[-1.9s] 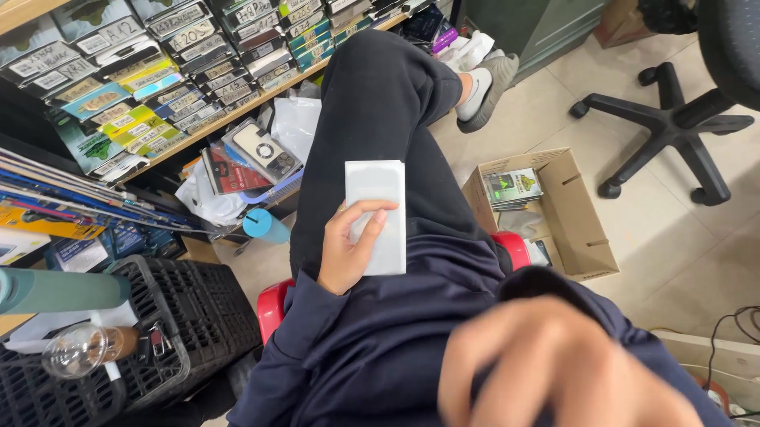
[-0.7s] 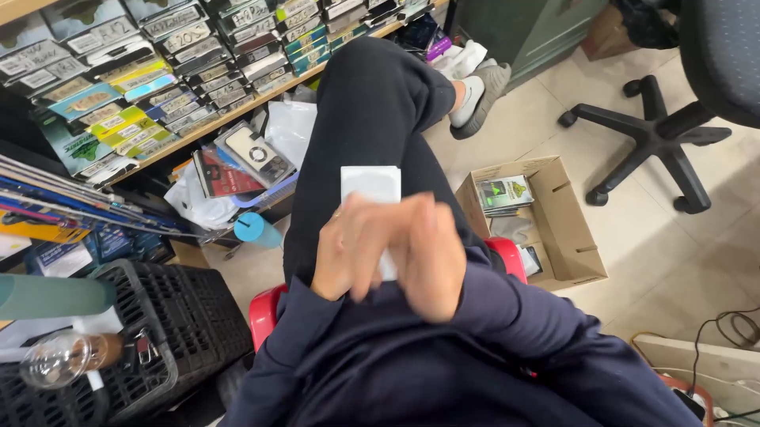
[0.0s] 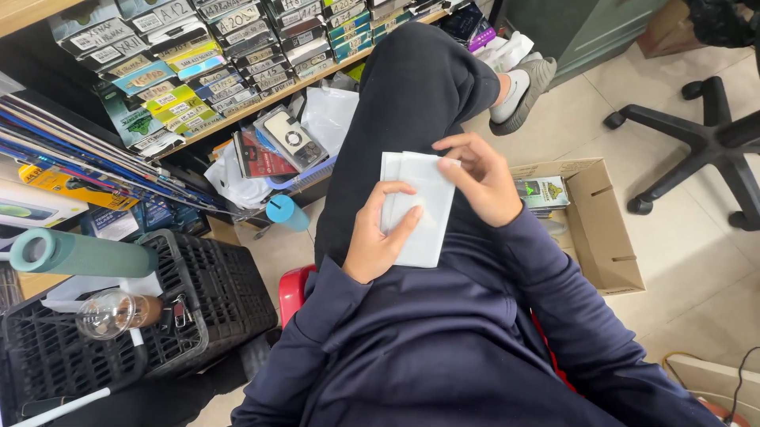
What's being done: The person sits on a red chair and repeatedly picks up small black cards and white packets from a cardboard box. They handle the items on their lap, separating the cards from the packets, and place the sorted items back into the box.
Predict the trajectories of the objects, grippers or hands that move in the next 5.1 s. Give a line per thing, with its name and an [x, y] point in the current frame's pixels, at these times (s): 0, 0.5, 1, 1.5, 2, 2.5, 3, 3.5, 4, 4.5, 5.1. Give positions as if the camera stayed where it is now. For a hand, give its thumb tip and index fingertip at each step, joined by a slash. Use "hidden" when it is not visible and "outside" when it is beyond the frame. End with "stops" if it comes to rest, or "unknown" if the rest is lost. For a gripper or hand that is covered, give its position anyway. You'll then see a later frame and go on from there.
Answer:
stack of white packets: [401, 208] [398, 209] [398, 206] [398, 198] [403, 201] [401, 197] [395, 196] [384, 186] [384, 184] [380, 185] [376, 182]
white packet sleeve: [425, 210] [430, 201] [430, 207] [430, 211] [440, 211] [435, 211] [423, 223] [410, 219] stops
black card with gold print: hidden hidden hidden hidden [467, 150] [526, 122] [445, 161] [438, 155] [437, 156] [435, 154] [428, 152]
left hand: [418, 210]/[414, 194] [419, 207]/[419, 192] [427, 215]/[423, 200] [430, 216]/[425, 205] [433, 219]/[428, 213] [427, 210]/[425, 215] [410, 206]/[410, 224] [401, 195]/[401, 221] [402, 194]/[398, 224] [397, 195]/[394, 223] [392, 193]/[388, 221]
right hand: [440, 161]/[436, 147] [464, 147]/[455, 147] [442, 157]/[436, 167] [440, 161]/[435, 172] [475, 136]/[473, 153] [567, 101]/[542, 133] [464, 142]/[459, 143] [424, 201]/[393, 188] [423, 200]/[391, 189] [428, 192]/[395, 184] [453, 156]/[434, 114]

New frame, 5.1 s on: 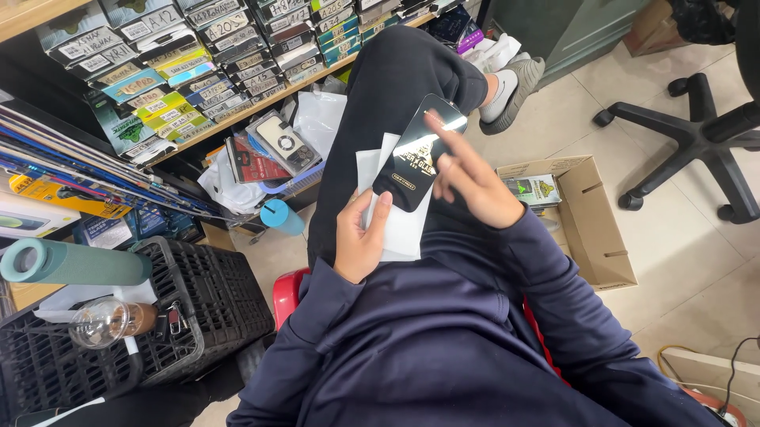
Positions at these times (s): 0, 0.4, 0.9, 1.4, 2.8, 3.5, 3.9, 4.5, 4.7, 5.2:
right hand: [444, 157]/[424, 115] [434, 187]/[400, 170] [430, 198]/[400, 203] [422, 204]/[388, 188] [453, 155]/[446, 108] [419, 202]/[387, 189] [435, 175]/[411, 152] [426, 207]/[396, 209] [451, 159]/[426, 124] [444, 175]/[415, 158]

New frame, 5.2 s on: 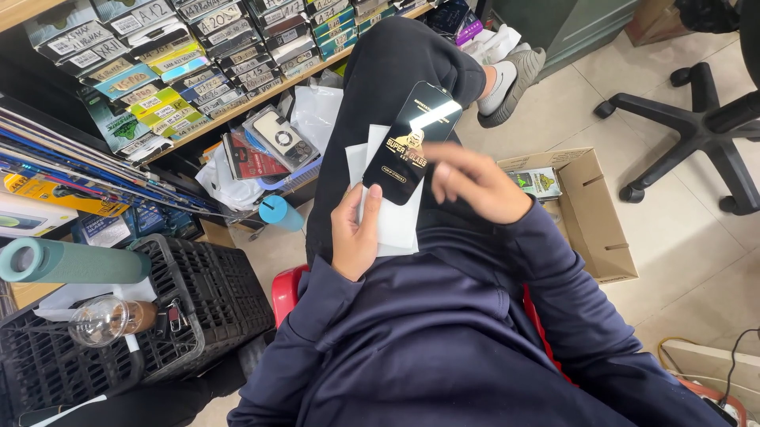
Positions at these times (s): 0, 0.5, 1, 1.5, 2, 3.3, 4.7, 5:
right hand: [443, 169]/[413, 153] [427, 178]/[394, 158] [420, 196]/[388, 188] [414, 194]/[383, 185] [420, 188]/[388, 174] [442, 162]/[414, 135] [446, 150]/[443, 102] [421, 185]/[391, 166]

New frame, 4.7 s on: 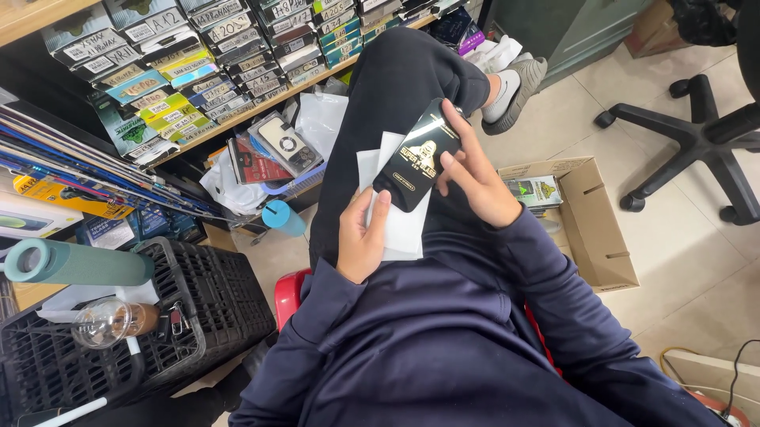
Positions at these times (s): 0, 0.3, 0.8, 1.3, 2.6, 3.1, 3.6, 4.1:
right hand: [448, 155]/[446, 109] [424, 190]/[394, 171] [423, 189]/[392, 168] [424, 184]/[397, 161] [421, 200]/[389, 189] [424, 192]/[392, 181] [427, 189]/[397, 177] [420, 214]/[387, 202]

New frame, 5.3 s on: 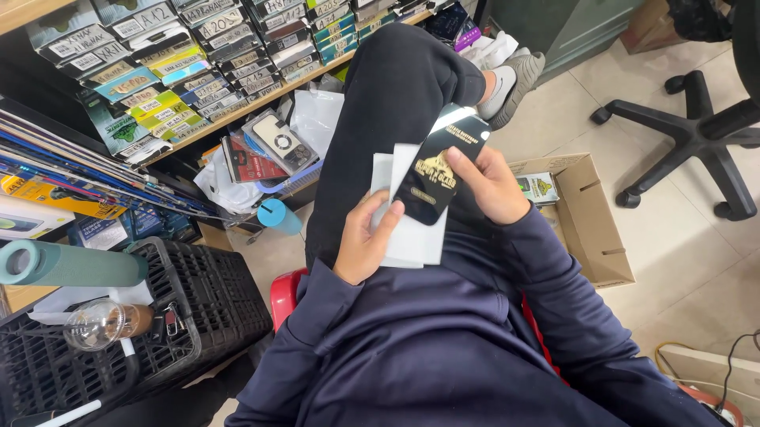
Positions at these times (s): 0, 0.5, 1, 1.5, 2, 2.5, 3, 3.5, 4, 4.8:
stack of white packets: [384, 192] [381, 187] [382, 187] [394, 192] [389, 195] [388, 206] [388, 204] [401, 210] stops
white packet sleeve: [417, 222] [411, 217] [416, 218] [422, 226] [424, 221] [434, 192] [432, 192] [530, 143] [560, 240] hidden
black card with gold print: [442, 165] [471, 137] [467, 130] [464, 155] [447, 157] [453, 125] [444, 132] hidden hidden hidden
left hand: [404, 200]/[407, 212] [388, 198]/[394, 221] [392, 200]/[397, 220] [406, 208]/[411, 220] [408, 210]/[410, 216] [410, 209]/[412, 204] [408, 208]/[411, 200] [405, 205]/[417, 198] [406, 209]/[419, 198] [395, 207]/[414, 194]
right hand: [450, 149]/[434, 152] [492, 123]/[470, 137] [490, 128]/[469, 128] [492, 138]/[469, 158] [465, 143]/[473, 105] [457, 157]/[476, 98] [445, 177]/[450, 126] [561, 132]/[581, 104] [575, 234]/[592, 228] [563, 246]/[573, 235]

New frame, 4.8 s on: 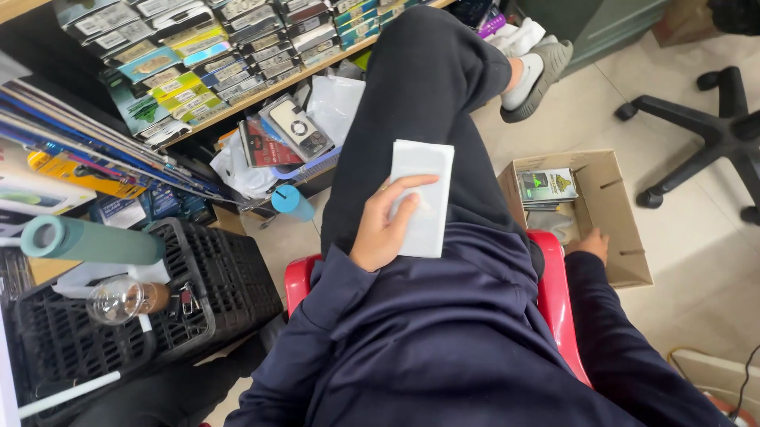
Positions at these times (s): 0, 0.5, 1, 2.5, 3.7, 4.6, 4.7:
stack of white packets: [420, 198] [405, 196] [403, 190] [409, 183] [409, 183] [401, 179] [401, 177]
left hand: [414, 193]/[434, 180] [428, 201]/[429, 173] [431, 199]/[429, 176] [440, 207]/[439, 193] [433, 197]/[438, 200] [413, 193]/[414, 213] [417, 192]/[389, 215]
right hand: [579, 243]/[590, 232] [501, 118]/[482, 113] [467, 147]/[461, 129] [478, 141]/[473, 144] [488, 128]/[481, 151] [487, 126]/[506, 76] [477, 133]/[505, 78]

